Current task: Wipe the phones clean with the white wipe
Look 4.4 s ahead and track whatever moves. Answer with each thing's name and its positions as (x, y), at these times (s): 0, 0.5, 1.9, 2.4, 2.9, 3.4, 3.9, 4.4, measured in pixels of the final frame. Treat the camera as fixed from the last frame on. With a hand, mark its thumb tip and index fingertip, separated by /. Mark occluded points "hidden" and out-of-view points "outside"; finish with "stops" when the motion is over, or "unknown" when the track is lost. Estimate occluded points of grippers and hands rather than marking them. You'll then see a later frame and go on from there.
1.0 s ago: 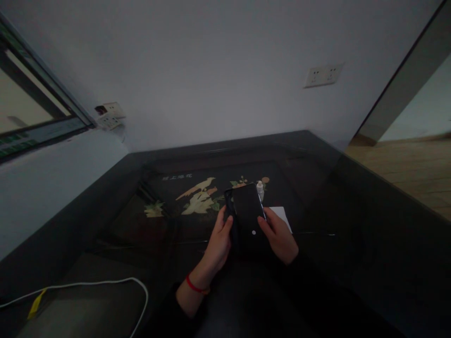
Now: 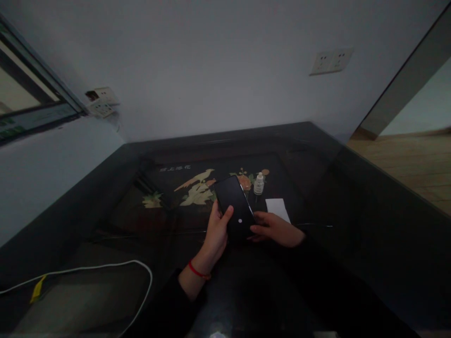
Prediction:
stacked black smartphones: (235, 207) (236, 206) (255, 205) (242, 209) (239, 205) stops
white wipe: (278, 210) (278, 210) (278, 210) (278, 210) (278, 210) (276, 210) (264, 209) (265, 209)
left hand: (234, 206)/(228, 195) (235, 205)/(228, 191) (251, 220)/(249, 218) (242, 222)/(239, 214) (237, 220)/(228, 207) (234, 216)/(227, 202) (225, 215)/(227, 202) (226, 215)/(228, 200)
right hand: (246, 225)/(246, 221) (248, 226)/(249, 226) (265, 201)/(268, 190) (251, 214)/(251, 199) (247, 213)/(249, 198) (286, 217)/(283, 206) (274, 215)/(270, 204) (260, 190)/(262, 185)

